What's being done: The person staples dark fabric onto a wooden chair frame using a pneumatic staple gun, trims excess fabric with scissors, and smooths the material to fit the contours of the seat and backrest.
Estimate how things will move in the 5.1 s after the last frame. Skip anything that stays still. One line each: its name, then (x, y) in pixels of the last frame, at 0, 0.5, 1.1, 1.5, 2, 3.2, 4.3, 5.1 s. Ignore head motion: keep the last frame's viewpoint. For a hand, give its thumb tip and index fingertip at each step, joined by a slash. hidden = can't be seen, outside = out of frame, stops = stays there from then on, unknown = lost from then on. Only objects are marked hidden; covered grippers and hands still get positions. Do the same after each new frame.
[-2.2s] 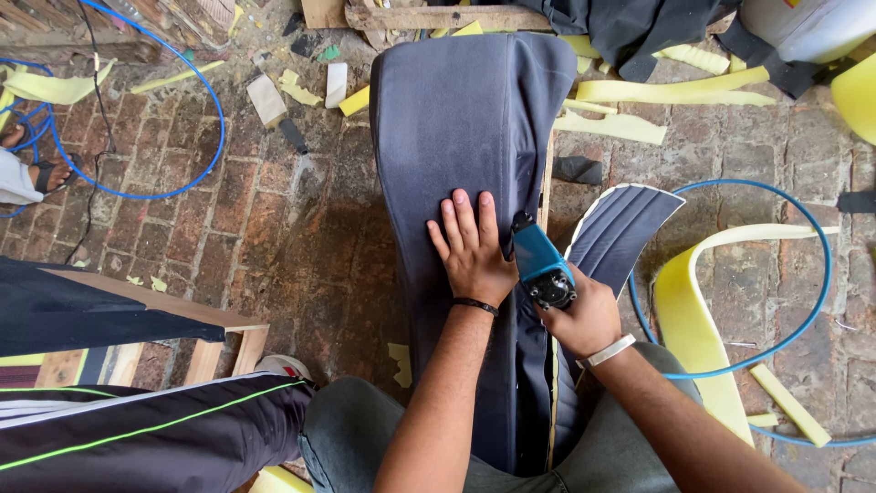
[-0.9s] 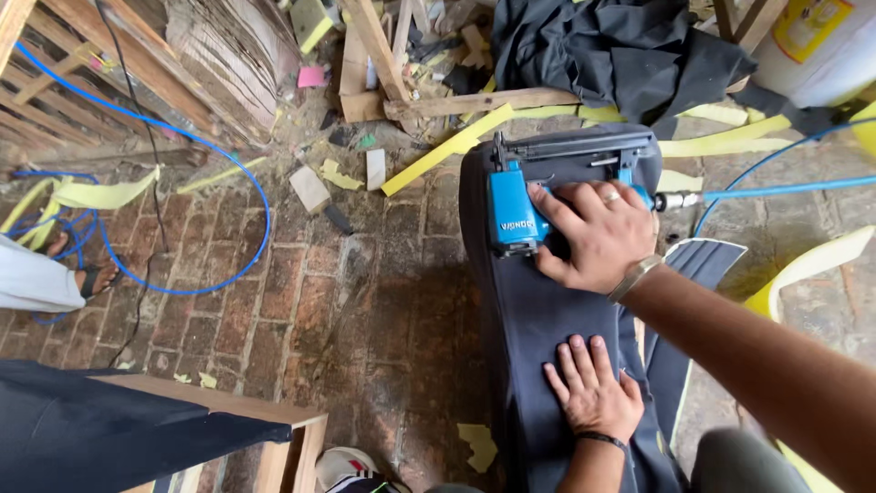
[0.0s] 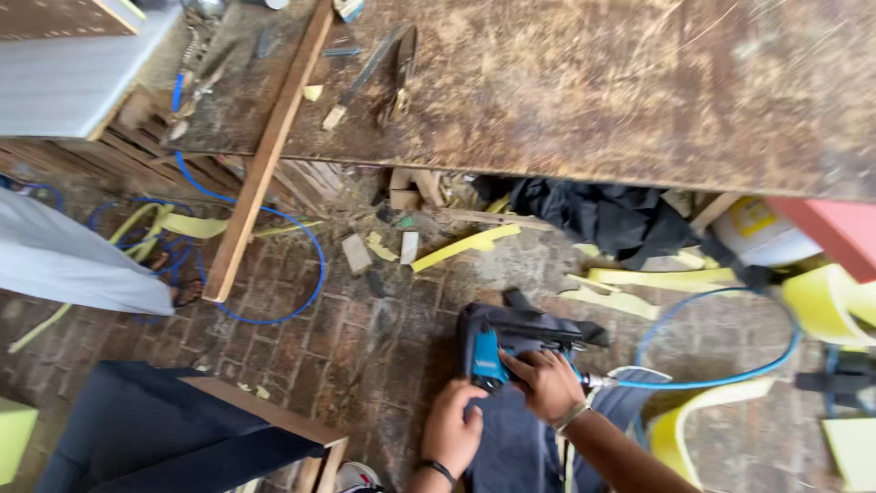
blue pneumatic staple gun: (517, 355) (573, 111) (637, 46) stops
large brass-handled scissors: (402, 79) (402, 79) (461, 208) (569, 400) (666, 420) (676, 426) (685, 396) (683, 372)
wooden chair frame with dark fabric: (527, 404) (527, 404) (527, 404) (527, 404) (527, 404) (545, 378) stops
blue air hose: (719, 381) (748, 203) (700, 334) stops
left hand: (480, 403)/(484, 385) (436, 140)/(423, 128) (481, 243)/(484, 241) (567, 415)/(566, 417) (653, 445)/(649, 440) (600, 335)/(599, 337) (613, 345)/(606, 343) (625, 337)/(619, 339)
right hand: (512, 382)/(497, 347) (560, 147)/(550, 114) (565, 189)/(563, 150) (577, 455)/(563, 443) outside/(607, 480) (663, 457)/(688, 446) (717, 439)/(732, 419) (719, 398)/(732, 377)

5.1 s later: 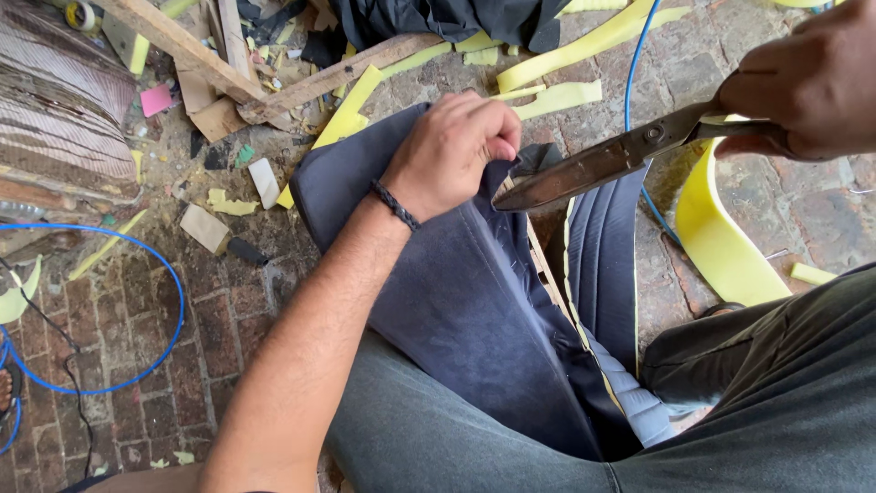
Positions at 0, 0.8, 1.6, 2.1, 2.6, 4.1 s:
large brass-handled scissors: (646, 140) (642, 149) outside outside outside hidden
wooden chair frame with dark fabric: (458, 281) (466, 283) (467, 296) (436, 240) (414, 184) (522, 260)
left hand: (516, 137)/(506, 146) (522, 141)/(508, 143) (505, 141)/(463, 74) (504, 172)/(471, 101) (498, 172)/(474, 102) (524, 140)/(464, 77)
right hand: (727, 154)/(732, 108) (720, 169)/(729, 125) (754, 43)/outside outside outside (518, 88)/(530, 49)

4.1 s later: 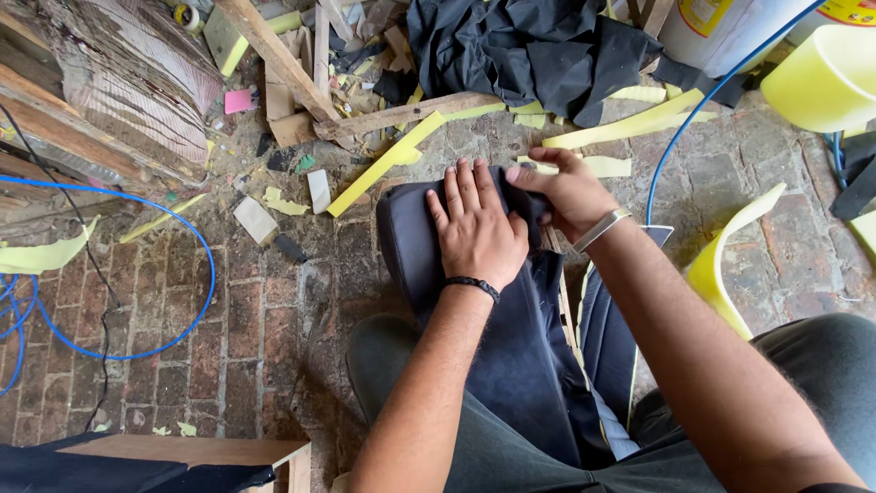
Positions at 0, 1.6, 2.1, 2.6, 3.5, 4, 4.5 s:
blue pneumatic staple gun: hidden hidden hidden outside (563, 244) (557, 220) (544, 211)
wooden chair frame with dark fabric: (493, 308) (485, 292) (476, 292) (480, 313) (472, 299) (473, 305) (474, 306)
blue air hose: (691, 116) (691, 116) (691, 116) (677, 150) (748, 408) (733, 399) (726, 378)
left hand: (512, 215)/(472, 161) (492, 185)/(478, 166) (488, 181)/(478, 161) (483, 185)/(484, 173) (480, 178)/(483, 167) (490, 174)/(477, 165) (488, 170)/(482, 164)

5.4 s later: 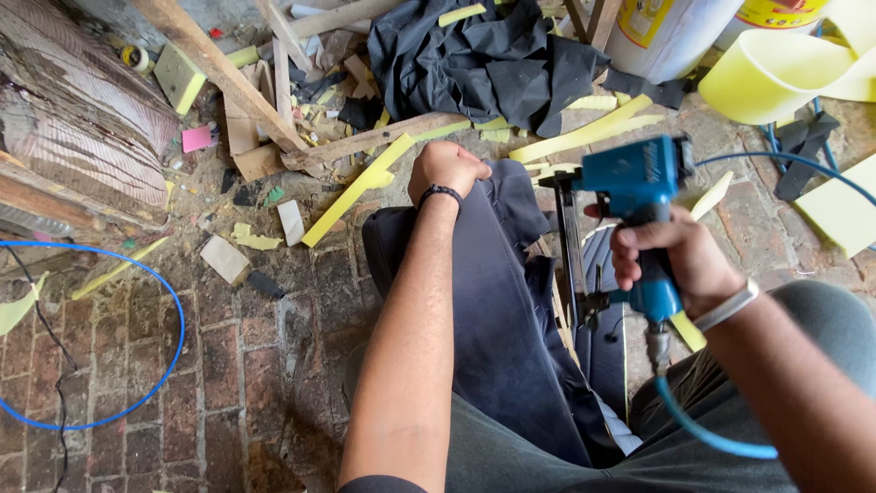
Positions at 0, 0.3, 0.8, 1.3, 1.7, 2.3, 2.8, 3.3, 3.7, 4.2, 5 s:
blue pneumatic staple gun: (632, 226) (661, 286) (671, 293) (692, 311) (678, 303) (676, 245) hidden hidden hidden hidden hidden
wooden chair frame with dark fabric: (490, 315) (452, 270) stops
blue air hose: (705, 435) outside outside outside outside (754, 99) hidden hidden hidden hidden hidden
left hand: (484, 175)/(476, 171) (562, 220)/(559, 198) (644, 325)/(623, 271) (673, 393)/(665, 327) (666, 354)/(637, 288) (673, 291)/(621, 244) unknown
right hand: (621, 241)/(596, 219) (681, 292)/(626, 255) (690, 302)/(654, 272) (706, 327)/(693, 351) (693, 325)/(663, 308) (706, 289)/(660, 271) unknown

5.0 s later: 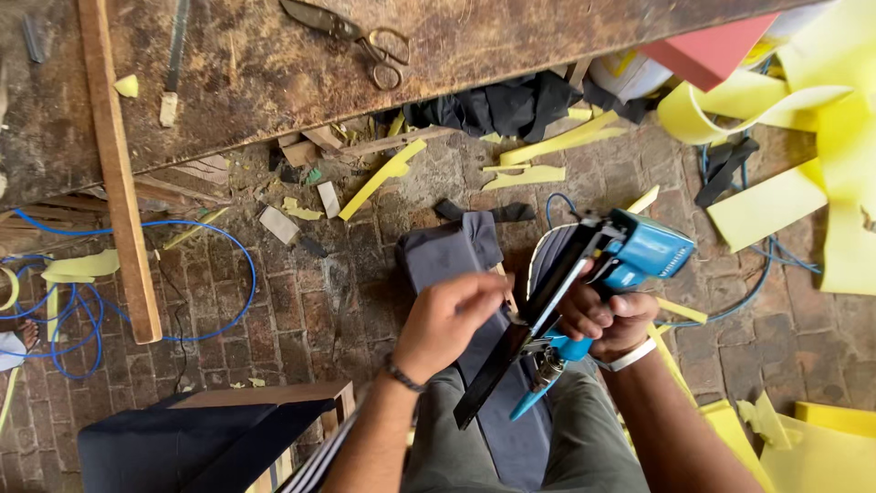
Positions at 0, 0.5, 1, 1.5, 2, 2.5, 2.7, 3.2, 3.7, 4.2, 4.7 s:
blue pneumatic staple gun: (595, 288) (589, 294) (601, 280) (544, 256) (535, 233) (533, 234) (534, 235) (573, 251) (590, 220) (567, 219) (514, 232)
wooden chair frame with dark fabric: (479, 322) (479, 322) (479, 322) (501, 306) (506, 304) (506, 295) (504, 290) (502, 287) (494, 289) (511, 294) (477, 319)
blue air hose: (531, 400) (578, 192) (648, 223) (730, 203) (667, 148) (647, 142) (652, 147) (664, 154) (655, 157) (640, 143) (632, 157)
left hand: (504, 306)/(509, 290) (516, 291)/(535, 305) (547, 275)/(564, 296) (507, 215)/(493, 205) (509, 211)/(498, 213) (512, 208)/(499, 209) (511, 206)/(498, 207) (489, 192)/(486, 192) (496, 240)/(481, 216) (507, 210)/(506, 206) (474, 245)/(474, 251)
right hand: (622, 303)/(586, 267) (605, 307)/(578, 283) (597, 292)/(579, 286) (552, 277)/(548, 257) (536, 254)/(542, 247) (532, 255)/(547, 255) (533, 256)/(550, 258) (567, 270)/(581, 272) (579, 247)/(592, 248) (566, 242)/(583, 246) (510, 247)/(527, 246)

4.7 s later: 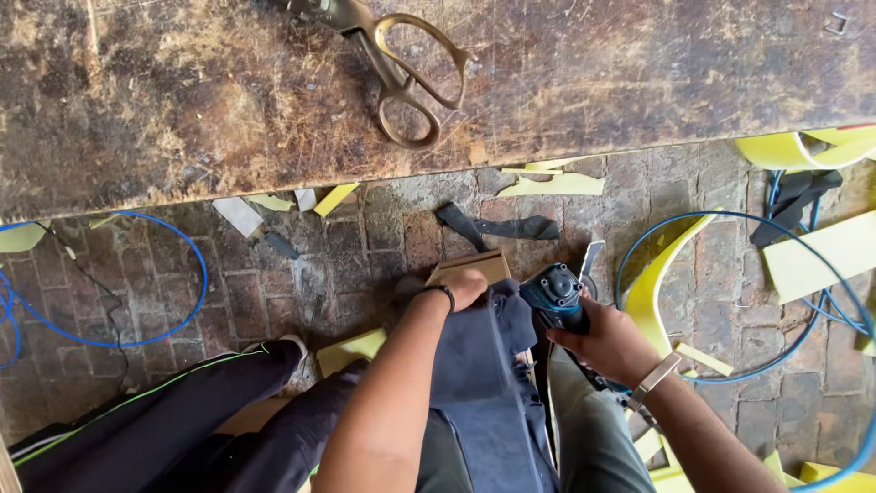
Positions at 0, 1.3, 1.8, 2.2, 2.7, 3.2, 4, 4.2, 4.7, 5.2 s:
blue pneumatic staple gun: (561, 304) outside outside outside outside outside outside outside outside outside
wooden chair frame with dark fabric: (482, 363) (611, 432) outside outside outside outside (699, 477) (680, 464) outside outside
blue air hose: (794, 240) outside outside outside outside outside hidden hidden hidden outside
left hand: (491, 277)/(490, 278) outside/(648, 467) outside outside outside outside outside outside outside outside
right hand: (553, 332)/(576, 327) outside outside outside outside outside outside outside outside outside

